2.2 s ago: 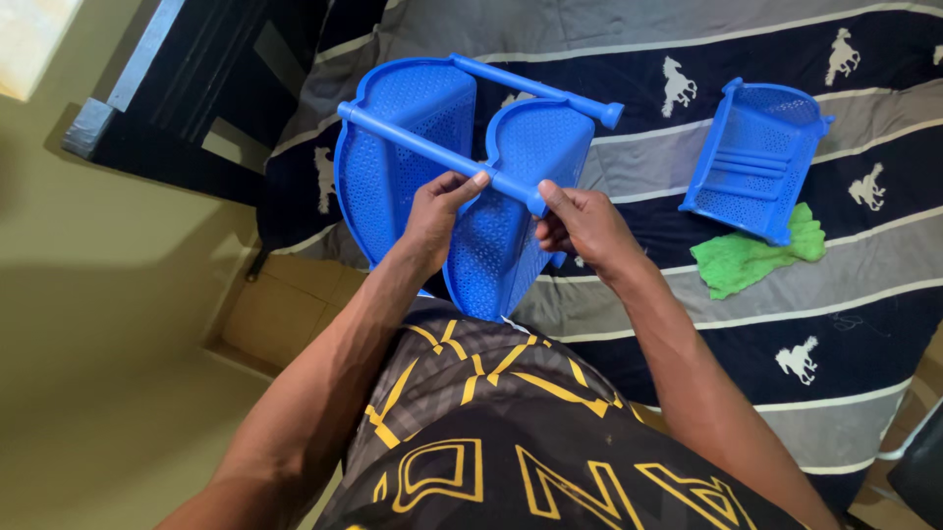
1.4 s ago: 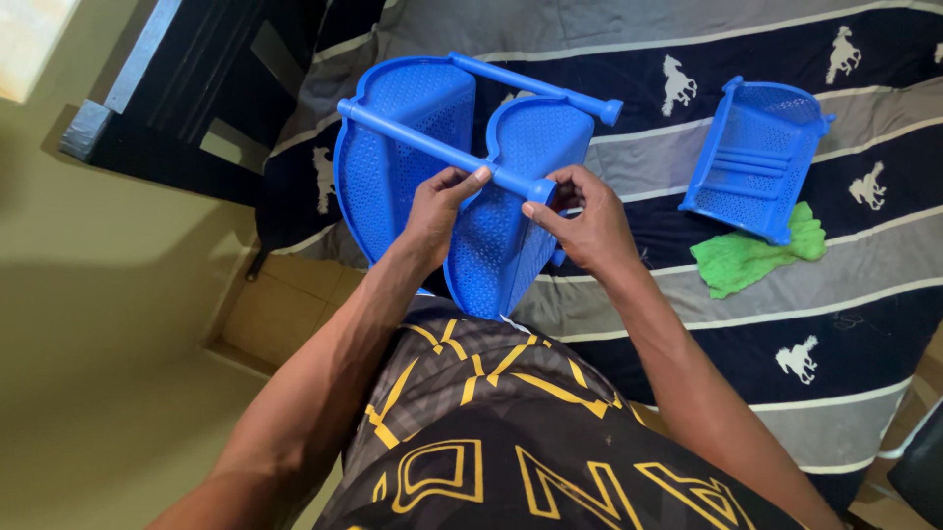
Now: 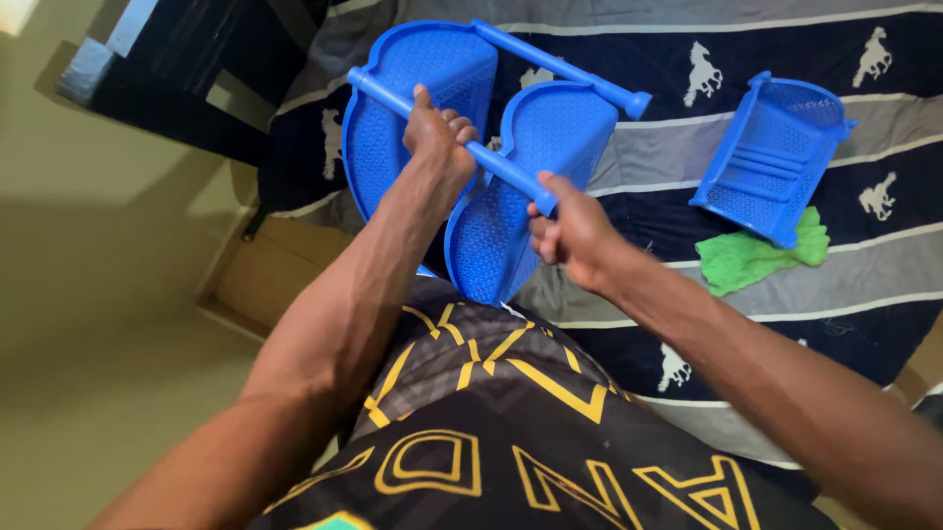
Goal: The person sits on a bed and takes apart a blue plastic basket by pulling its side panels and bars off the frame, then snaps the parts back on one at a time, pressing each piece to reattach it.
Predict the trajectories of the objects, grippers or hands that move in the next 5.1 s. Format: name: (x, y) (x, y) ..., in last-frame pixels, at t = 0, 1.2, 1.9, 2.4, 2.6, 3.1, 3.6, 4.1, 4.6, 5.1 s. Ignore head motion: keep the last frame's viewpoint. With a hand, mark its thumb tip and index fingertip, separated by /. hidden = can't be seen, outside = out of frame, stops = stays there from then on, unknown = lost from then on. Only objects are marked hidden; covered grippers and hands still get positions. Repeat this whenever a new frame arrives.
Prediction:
left hand: (410, 90)/(431, 116) (404, 86)/(417, 111) (430, 79)/(422, 109) stops
right hand: (542, 165)/(534, 205) (530, 168)/(519, 204) (549, 144)/(520, 193) (536, 159)/(531, 188) (523, 185)/(550, 174) (530, 190)/(559, 171) (535, 177)/(551, 170) (522, 186)/(546, 173) (534, 176)/(551, 182) (517, 201)/(567, 157)

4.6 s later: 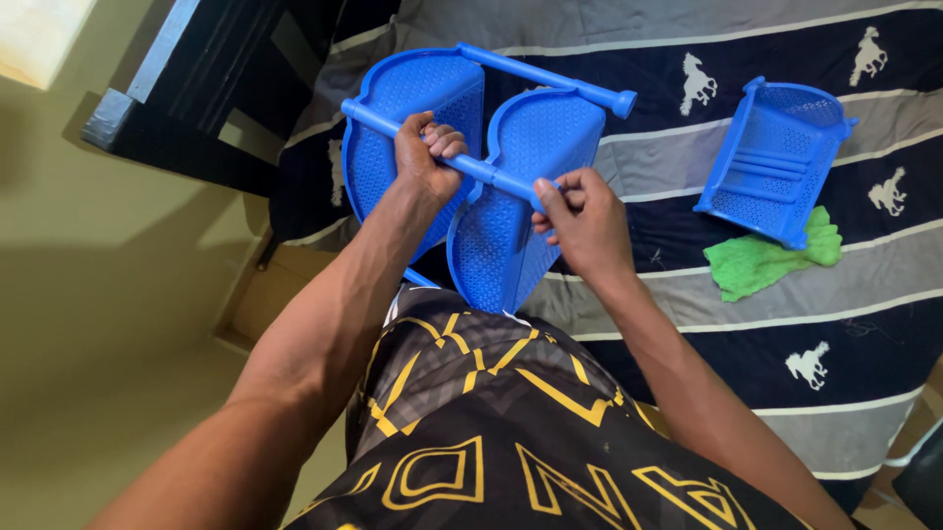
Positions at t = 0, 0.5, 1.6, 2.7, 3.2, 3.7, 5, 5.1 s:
blue plastic two-tier basket rack: (469, 168) (470, 169) (469, 166) (555, 184) (569, 149) stops
blue plastic foot cap: (526, 190) (535, 194) (442, 275) (442, 275) (507, 244) (521, 248) (701, 235) (707, 229)
left hand: (430, 110)/(421, 135) (430, 111)/(421, 135) (428, 147)/(467, 167) (470, 283)/(478, 273) (515, 255)/(510, 246) (509, 260)/(497, 261) (584, 218)/(575, 211) (601, 228)/(592, 221)
right hand: (534, 192)/(552, 197) (518, 217)/(565, 171) (518, 226)/(533, 225) (579, 226)/(592, 206) (543, 302)/(546, 293) (533, 282)/(551, 265) (697, 231)/(681, 225) (704, 222)/(689, 222)

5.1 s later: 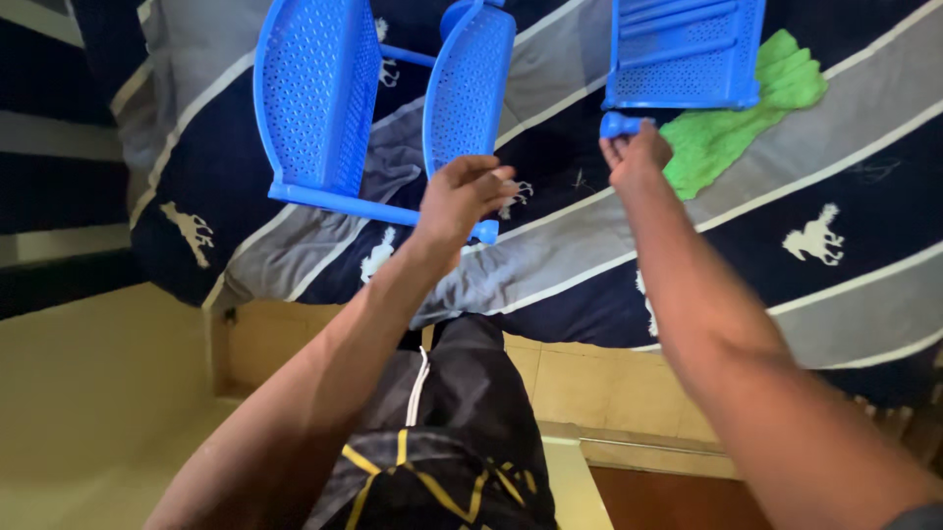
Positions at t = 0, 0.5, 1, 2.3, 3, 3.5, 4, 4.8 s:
blue plastic two-tier basket rack: (386, 115) (386, 115) (380, 121) (180, 282) (166, 286) (236, 270) (248, 251) (284, 250)
blue plastic foot cap: (622, 127) (675, 39) stops
blue plastic foot cap: (483, 231) (483, 231) (476, 230) outside (140, 200) (234, 180) (206, 166) (174, 208)
left hand: (500, 174)/(498, 164) (481, 210)/(467, 194) (427, 242)/(397, 174) (271, 129)/(237, 129) (318, 139)/(319, 96) (342, 115)/(349, 107) (280, 93)/(240, 100) (293, 99)/(315, 102)
right hand: (652, 103)/(638, 109) (625, 80)/(636, 84) (490, 193)/(463, 198) (311, 215)/(297, 141) (388, 48)/(401, 129) (403, 80)/(425, 131) (390, 67)/(416, 119) (407, 111)/(419, 118)

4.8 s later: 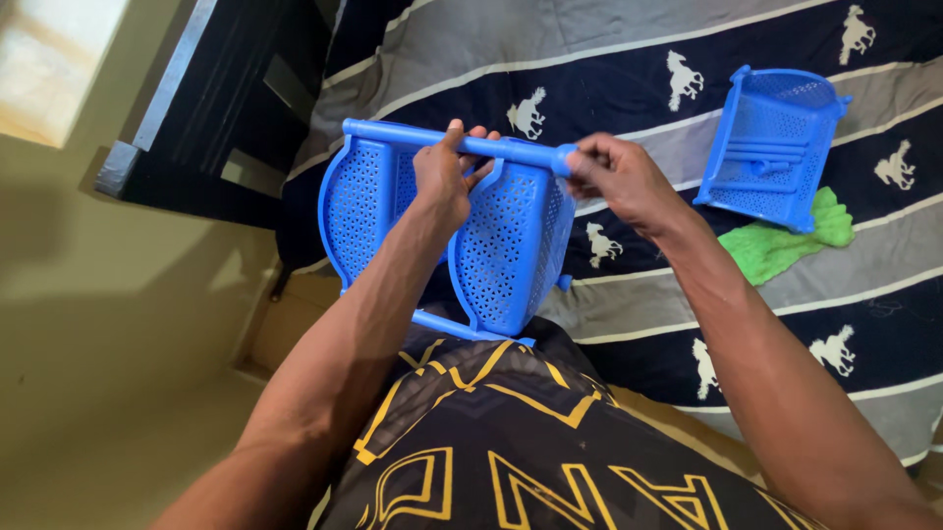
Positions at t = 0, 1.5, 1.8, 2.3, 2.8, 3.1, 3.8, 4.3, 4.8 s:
blue plastic foot cap: (547, 158) (546, 161) (540, 174) (534, 188) (541, 188) (516, 174) (512, 182) (538, 184) (515, 187)
left hand: (457, 123)/(467, 131) (452, 124)/(459, 133) (422, 98)/(426, 131) (432, 124)/(430, 151) (414, 105)/(435, 147) (424, 112)/(427, 142) (433, 119)/(427, 146) (440, 120)/(436, 144) (436, 129)/(432, 151)
right hand: (571, 157)/(568, 166) (568, 134)/(555, 190) (544, 152)/(581, 199) (542, 215)/(584, 191) (563, 173)/(572, 218) (523, 170)/(560, 173) (556, 140)/(569, 87) (578, 120)/(593, 118) (527, 175)/(502, 138)

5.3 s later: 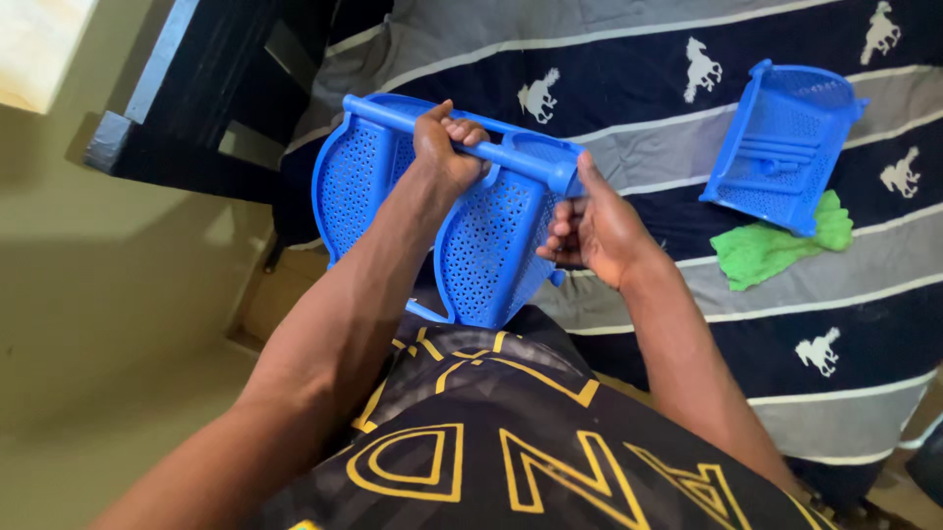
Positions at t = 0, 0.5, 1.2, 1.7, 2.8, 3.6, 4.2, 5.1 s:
blue plastic foot cap: (548, 172) (540, 178) (537, 174) (538, 154) (541, 168) (549, 160) stops
left hand: (452, 97)/(442, 124) (442, 109)/(435, 133) (445, 104)/(436, 126) (440, 83)/(441, 105) (440, 112)/(457, 125) (446, 103)/(461, 118) stops
right hand: (594, 154)/(571, 217) (534, 200)/(570, 207) (559, 159)/(551, 207) (548, 157)/(555, 182) (557, 156)/(569, 202) (537, 172)/(563, 129) (551, 159)/(561, 169) (549, 164)/(568, 161)

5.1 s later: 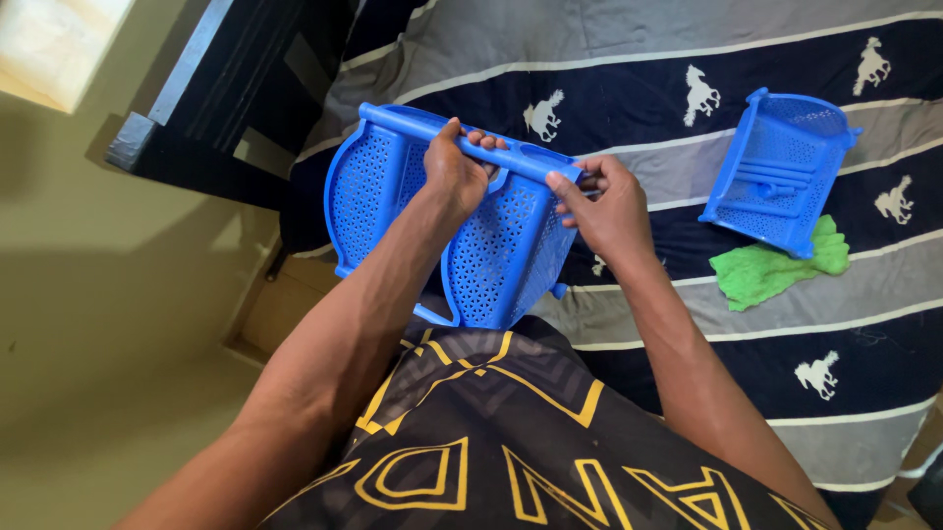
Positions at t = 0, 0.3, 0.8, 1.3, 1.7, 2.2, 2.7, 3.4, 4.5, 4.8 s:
left hand: (453, 118)/(465, 131) (454, 119)/(465, 133) (454, 120)/(466, 133) (452, 120)/(463, 133) (454, 120)/(466, 133) (453, 119)/(463, 133) (454, 121)/(465, 133) (453, 123)/(464, 136) (469, 119)/(458, 138) (474, 116)/(462, 137)
right hand: (553, 180)/(571, 178) (538, 191)/(576, 172) (542, 187)/(568, 172) (543, 187)/(577, 172) (558, 175)/(564, 191) (545, 193)/(569, 171) (558, 180)/(570, 187) (552, 183)/(577, 174) (547, 191)/(579, 199) (540, 159)/(586, 139)

